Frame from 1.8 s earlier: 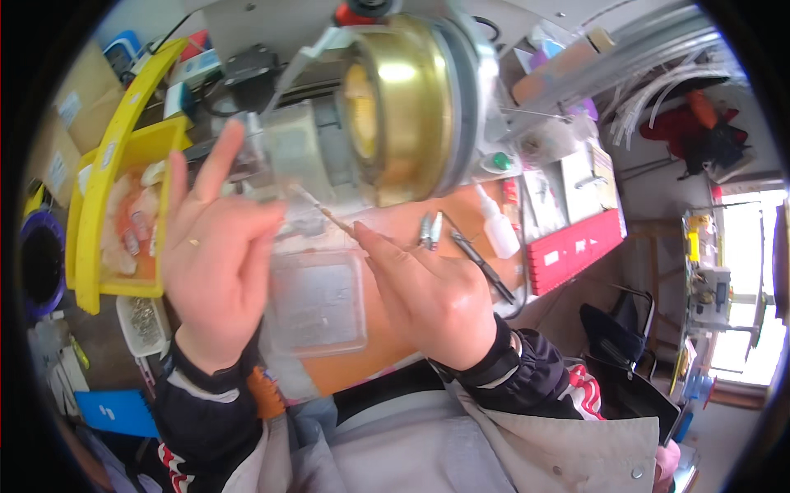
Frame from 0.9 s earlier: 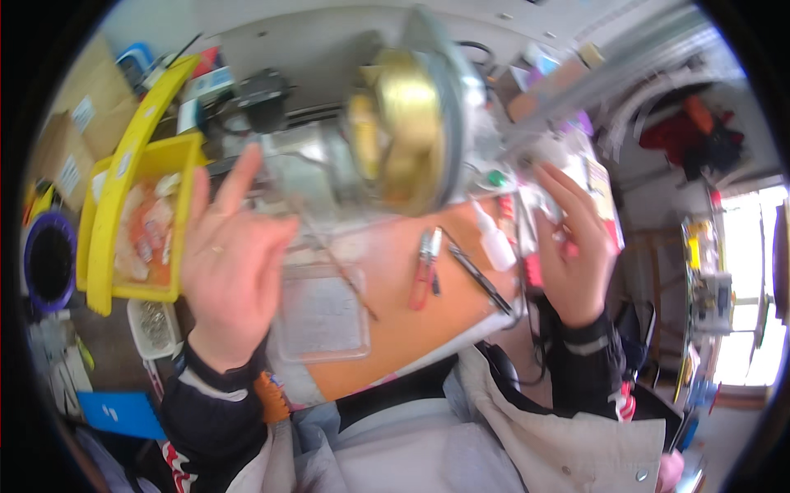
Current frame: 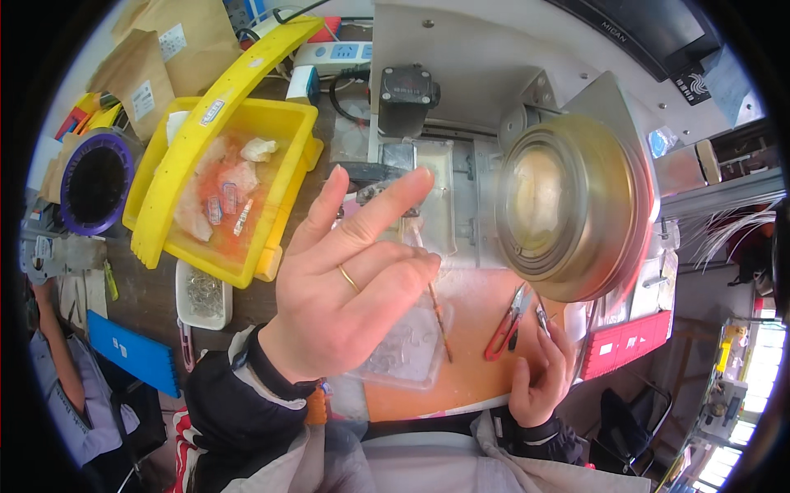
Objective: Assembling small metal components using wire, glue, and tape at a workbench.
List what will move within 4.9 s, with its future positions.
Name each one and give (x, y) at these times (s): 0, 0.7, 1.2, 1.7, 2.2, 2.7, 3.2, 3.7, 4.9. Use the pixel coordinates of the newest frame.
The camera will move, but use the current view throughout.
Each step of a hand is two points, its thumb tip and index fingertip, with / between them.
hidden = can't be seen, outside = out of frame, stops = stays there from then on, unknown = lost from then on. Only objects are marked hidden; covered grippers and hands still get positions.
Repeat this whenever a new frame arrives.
left hand: (404, 268)/(419, 269) (411, 272)/(416, 267) (409, 268)/(423, 271) (404, 266)/(422, 270) (407, 268)/(421, 272) (413, 286)/(419, 279) (412, 281)/(416, 276) (413, 279)/(418, 275) (407, 268)/(417, 264)

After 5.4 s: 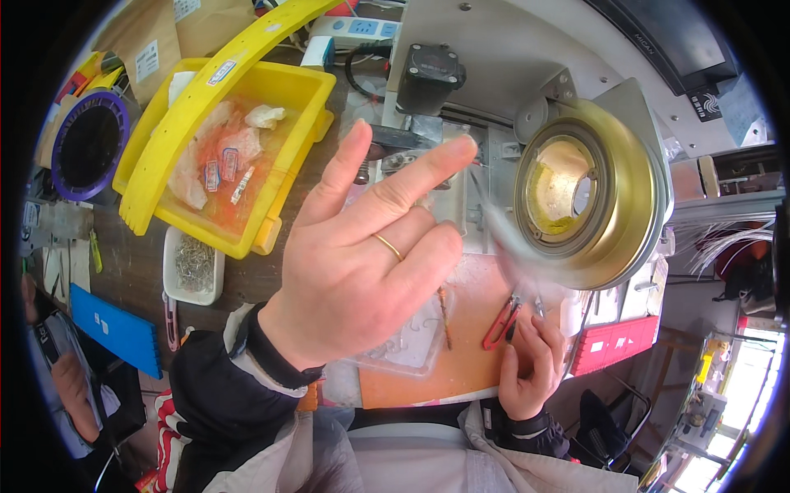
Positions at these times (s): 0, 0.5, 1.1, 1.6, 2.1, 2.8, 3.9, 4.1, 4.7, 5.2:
black craft knife: (539, 307) (539, 307) (539, 307) (539, 307) (541, 313) (542, 320) (592, 382) (635, 358) (713, 343) (611, 248)
left hand: (418, 242)/(434, 240) (421, 242)/(435, 240) (415, 209)/(419, 220) (419, 205)/(427, 213) (418, 207)/(426, 214) (418, 209)/(423, 214) (422, 217)/(422, 226) (427, 219)/(428, 230) (441, 288)/(454, 283) (452, 316)/(478, 284)
right hand: (515, 350)/(525, 327) (514, 348)/(524, 327) (516, 334)/(529, 319) (538, 321)/(555, 319) (506, 328)/(527, 314) (550, 330)/(560, 320) (572, 371)/(564, 345) (612, 370)/(595, 349) (655, 310)/(679, 274) (541, 214)/(562, 191)

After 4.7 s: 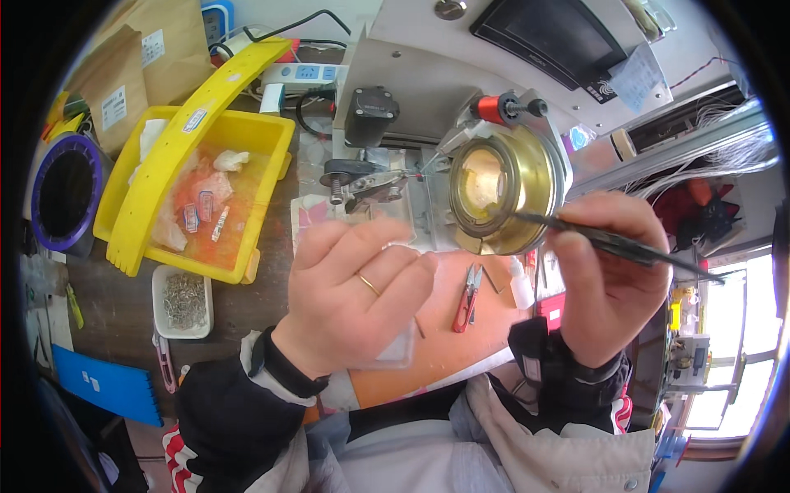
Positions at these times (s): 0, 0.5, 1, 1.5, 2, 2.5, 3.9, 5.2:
black craft knife: (614, 244) (523, 211) (522, 206) (528, 200) (575, 318) (481, 320) (468, 326) hidden
red-handled thread snips: (468, 299) (468, 299) (468, 299) (468, 299) (468, 299) (468, 299) (471, 299) (457, 268)
left hand: (406, 276)/(415, 269) (419, 296)/(434, 265) (420, 295)/(431, 265) (424, 297)/(431, 279) (426, 300)/(440, 283) (178, 149)/(177, 143) (226, 90)/(212, 91) (333, 162)/(362, 151)
right hand: (565, 241)/(575, 212) (471, 204)/(481, 183) (478, 195)/(488, 178) (475, 189)/(495, 176) (553, 309)/(559, 298) (494, 306)/(485, 291) (471, 315)/(484, 301) (465, 252)/(415, 262)

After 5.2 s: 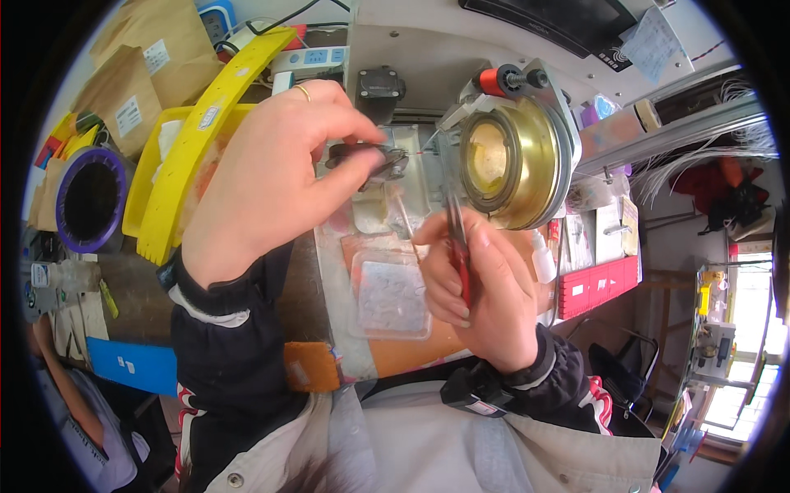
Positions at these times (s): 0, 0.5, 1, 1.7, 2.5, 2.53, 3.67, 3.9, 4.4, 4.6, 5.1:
red-handled thread snips: (459, 246) (447, 224) (443, 217) (431, 205) (434, 204) (434, 204) (436, 206) (500, 279) (520, 272) stops
left hand: (339, 147)/(366, 134) (361, 160)/(355, 156) (385, 156)/(380, 155) (384, 159)/(382, 160) (391, 159)/(381, 160) (392, 160)/(381, 161) (366, 139)/(354, 144) (230, 107)/(223, 110) (209, 151)/(215, 139) (207, 160)/(196, 157) (265, 175)/(257, 189)
right hand: (470, 230)/(423, 239) (463, 187)/(413, 230) (453, 177)/(420, 223) (442, 180)/(426, 222) (447, 177)/(423, 215) (446, 177)/(424, 214) (448, 182)/(427, 221) (513, 250)/(460, 277) (538, 279)/(539, 256) (500, 286)/(499, 262) (412, 175)/(392, 169)

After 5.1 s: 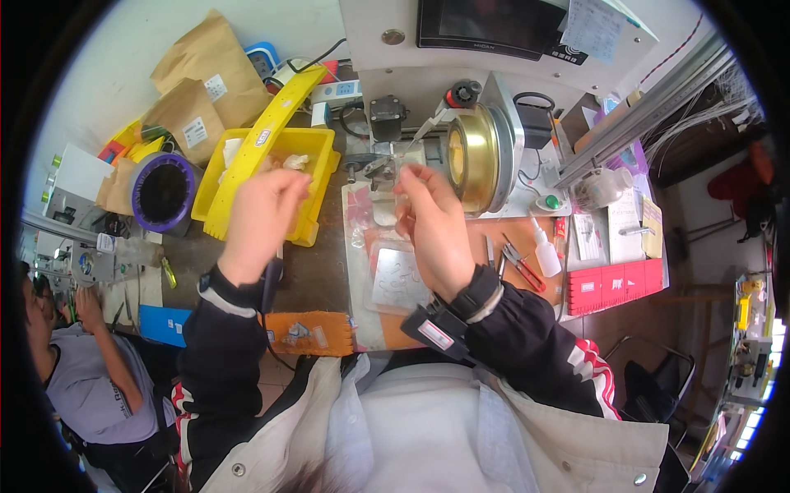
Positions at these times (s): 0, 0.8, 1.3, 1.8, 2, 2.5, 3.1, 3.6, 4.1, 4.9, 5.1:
white glue bottle: (546, 254) (546, 254) (546, 254) (546, 254) (546, 254) (546, 254) (546, 254) (546, 254) (547, 257) (484, 263) (483, 263)
small metal hook with red wrapping: hidden (394, 157) hidden hidden hidden (376, 198) (402, 219) (401, 220) (395, 221) (410, 223) (412, 227)
left hand: (301, 179)/(296, 190) (342, 175)/(346, 172) (448, 58)/(464, 74) (445, 78)/(456, 75) (408, 102)/(423, 92) (362, 203)/(363, 194) (394, 216)/(403, 213) (388, 220)/(389, 216) (383, 223)/(381, 215) (387, 235)/(395, 229) (393, 241)/(393, 233)
right hand: (404, 175)/(395, 174) (399, 158)/(402, 166) (397, 156)/(397, 164) (409, 189)/(408, 196) (387, 202)/(390, 205) (383, 197)/(389, 200) (559, 257)/(553, 245) (620, 214)/(622, 208) (545, 263)/(558, 251) (506, 318)/(512, 262) (497, 304)/(514, 260)

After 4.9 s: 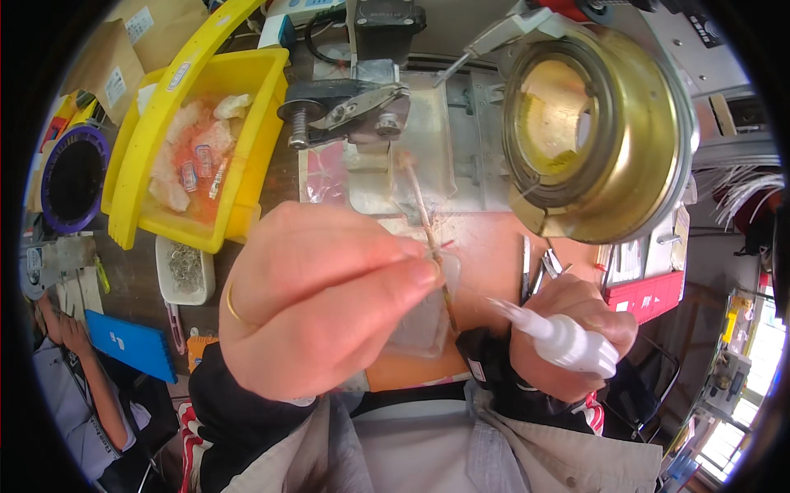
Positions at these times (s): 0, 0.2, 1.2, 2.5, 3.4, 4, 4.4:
black craft knife: (538, 279) (538, 279) (538, 279) hidden (524, 307) (604, 364) (543, 321)
white glue bottle: (568, 341) (563, 335) (559, 329) (590, 286) (589, 273) stops
small metal hook with red wrapping: (441, 249) (442, 257) (446, 255) (397, 200) (410, 194) (437, 227) (443, 233)
left hand: (385, 259)/(410, 270) (396, 273)/(404, 280) (419, 277)/(419, 279) (367, 216)/(371, 212) (377, 212)/(383, 211) (391, 230)/(409, 237) (417, 244)/(426, 247)
right hand: (566, 407)/(592, 321) (558, 384)/(592, 315) (581, 386)/(576, 316) (542, 313)/(589, 270) (519, 309)/(540, 280) (640, 408)/(616, 354) (556, 377)/(555, 335)

